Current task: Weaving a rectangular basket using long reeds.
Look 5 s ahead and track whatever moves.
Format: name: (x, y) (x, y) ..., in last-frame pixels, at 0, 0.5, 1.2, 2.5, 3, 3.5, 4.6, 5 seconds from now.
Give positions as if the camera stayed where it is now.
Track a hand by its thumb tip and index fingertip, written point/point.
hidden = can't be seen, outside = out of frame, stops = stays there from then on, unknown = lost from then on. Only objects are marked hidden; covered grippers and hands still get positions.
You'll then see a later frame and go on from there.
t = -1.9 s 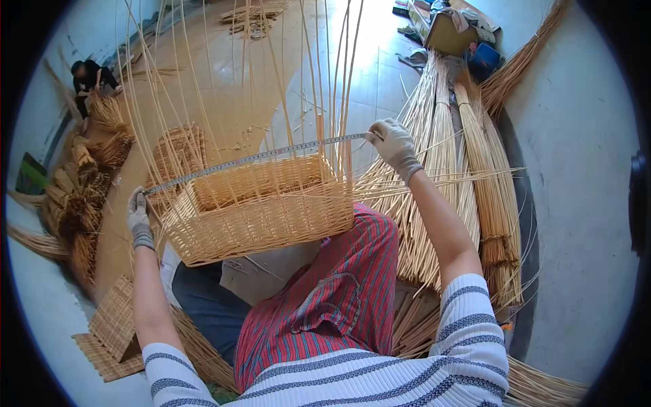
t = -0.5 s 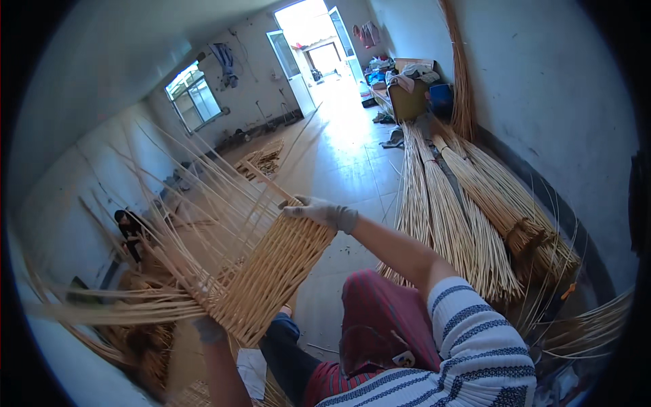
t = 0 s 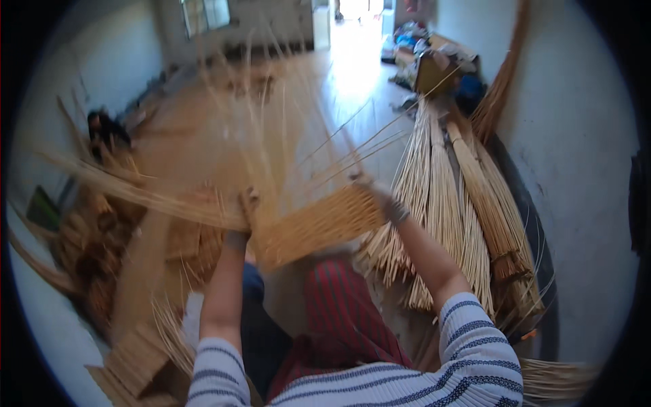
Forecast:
rectangular woven reed basket: (313, 222) (340, 227) (309, 229) (282, 227) (293, 223) (276, 202) (296, 238) (297, 242)
left hand: (237, 196)/(248, 188) (272, 175)/(281, 188) (242, 180)/(249, 186) (320, 206)/(311, 191) (300, 235)/(288, 215) (234, 236)/(229, 215) (264, 288)/(252, 271) (276, 289)/(269, 273)
right hand: (360, 178)/(353, 173) (388, 186)/(383, 186) (366, 189)/(354, 188) (327, 207)/(327, 188) (361, 203)/(359, 190) (327, 217)/(339, 206) (355, 267)/(359, 255) (372, 298)/(368, 289)

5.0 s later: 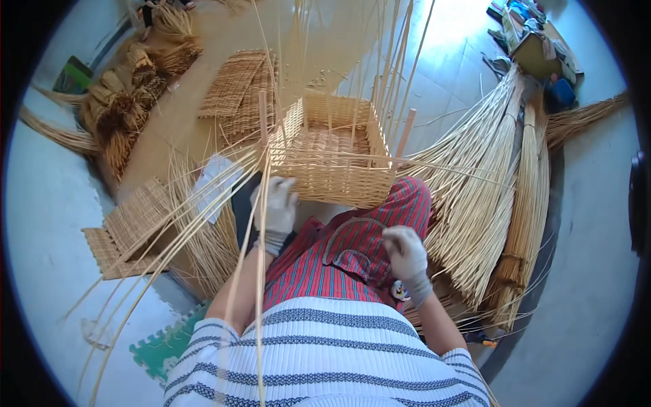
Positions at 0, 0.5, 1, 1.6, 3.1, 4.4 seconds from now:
small white tape measure: (401, 291) (401, 291) (401, 291) (399, 301) (304, 209) (338, 98)
left hand: (295, 198)/(292, 180) (317, 153)/(310, 156) (270, 190)/(263, 184) (276, 196)/(258, 178) (289, 206)/(290, 210) (260, 97)/(269, 92)
right hand: (388, 241)/(388, 231) (342, 156)/(357, 156) (431, 251)/(424, 257) (397, 256)/(393, 254) (354, 220)/(348, 208) (418, 111)/(418, 104)

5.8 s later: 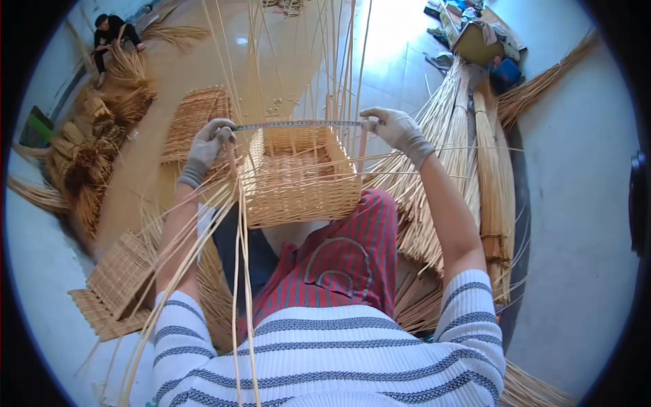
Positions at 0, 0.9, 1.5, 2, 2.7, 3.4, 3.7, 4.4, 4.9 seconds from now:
rectangular woven reed basket: (299, 175) (301, 171) (301, 131) (329, 161) (317, 155) (319, 150) (322, 140) (327, 151) (327, 155)
small white tape measure: (301, 123) (342, 238) (362, 292) stops
left hand: (228, 130)/(233, 126) (220, 152)/(238, 158) (242, 65)/(251, 69) (372, 131)/(375, 128) (375, 211)/(362, 219) (379, 203)/(355, 213) (364, 97)/(345, 107) (290, 90)/(286, 106) (279, 94)/(278, 105)
right hand: (364, 122)/(365, 115) (345, 272)/(343, 252) (363, 267)/(361, 255) (431, 147)/(432, 141) (425, 92)/(422, 108) (412, 102)/(417, 90) (406, 102)/(410, 104) (388, 87)/(392, 94) (393, 89)/(395, 97)

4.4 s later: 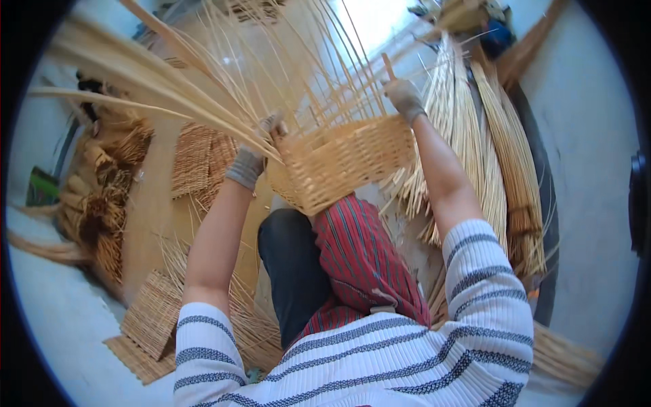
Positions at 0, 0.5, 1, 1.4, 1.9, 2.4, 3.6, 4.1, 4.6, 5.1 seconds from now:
rectangular woven reed basket: (336, 161) (340, 165) (338, 161) (349, 173) (334, 177) (331, 181) stops
left hand: (285, 110)/(285, 128) (275, 117)/(277, 129) (253, 125)/(254, 125) (266, 166)/(265, 160) (257, 146)/(259, 152) (263, 157)/(271, 156) (269, 153)/(274, 153) (268, 156)/(274, 156) (261, 158)/(270, 157) (262, 158)/(270, 158)
right hand: (385, 84)/(390, 90) (390, 86)/(394, 94) (375, 92)/(378, 102) (385, 135)/(390, 136) (377, 157)/(386, 163) (360, 175)/(372, 171) (343, 145)/(350, 126) (322, 141)/(325, 129) (305, 143)/(323, 118) (303, 74)/(336, 59)

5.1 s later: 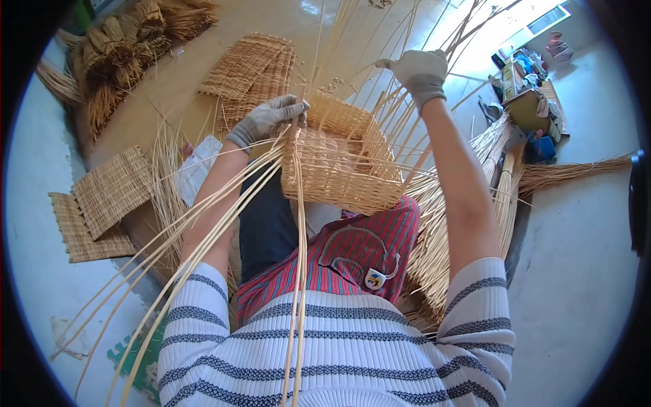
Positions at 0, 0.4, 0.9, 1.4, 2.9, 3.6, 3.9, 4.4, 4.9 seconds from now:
left hand: (301, 105)/(306, 110) (304, 103)/(309, 110) (308, 106)/(307, 111) (299, 106)/(307, 105) (295, 156)/(289, 131) (288, 165)/(270, 142) (331, 177)/(327, 158) (334, 160)/(330, 163) (363, 166)/(360, 167)
right hand: (380, 64)/(412, 71) (305, 211)/(300, 194) (272, 214)/(276, 204) (381, 177)/(374, 177) (330, 93)/(355, 68) (360, 148)/(366, 150) (372, 165)/(374, 168) (394, 149)/(411, 135) (389, 144)/(397, 119)

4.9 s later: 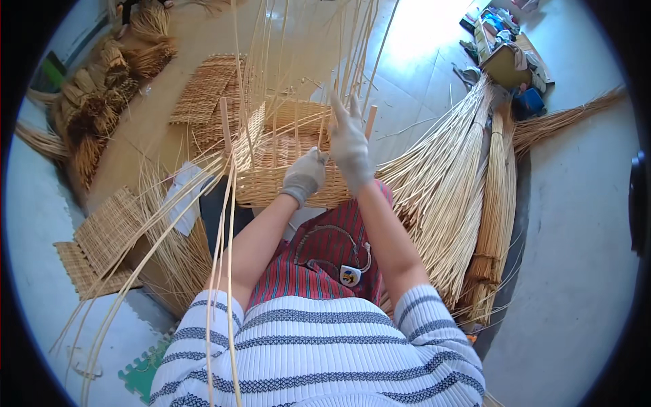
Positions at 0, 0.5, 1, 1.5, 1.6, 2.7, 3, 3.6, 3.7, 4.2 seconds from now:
left hand: (323, 158)/(322, 160) (286, 188)/(281, 175) (235, 187)/(227, 167) (259, 177)/(246, 154) (267, 170)/(260, 147) (310, 162)/(303, 139) (330, 180)/(344, 153) (239, 176)/(229, 175) (230, 181)/(223, 169) (236, 201)/(223, 167)
right hand: (341, 130)/(341, 102) (311, 176)/(308, 172) (238, 119)/(238, 112) (323, 176)/(321, 172) (316, 165)/(320, 156) (370, 150)/(382, 138) (373, 116)/(393, 91) (266, 217)/(258, 212) (219, 241)/(205, 237) (216, 278)/(223, 261)

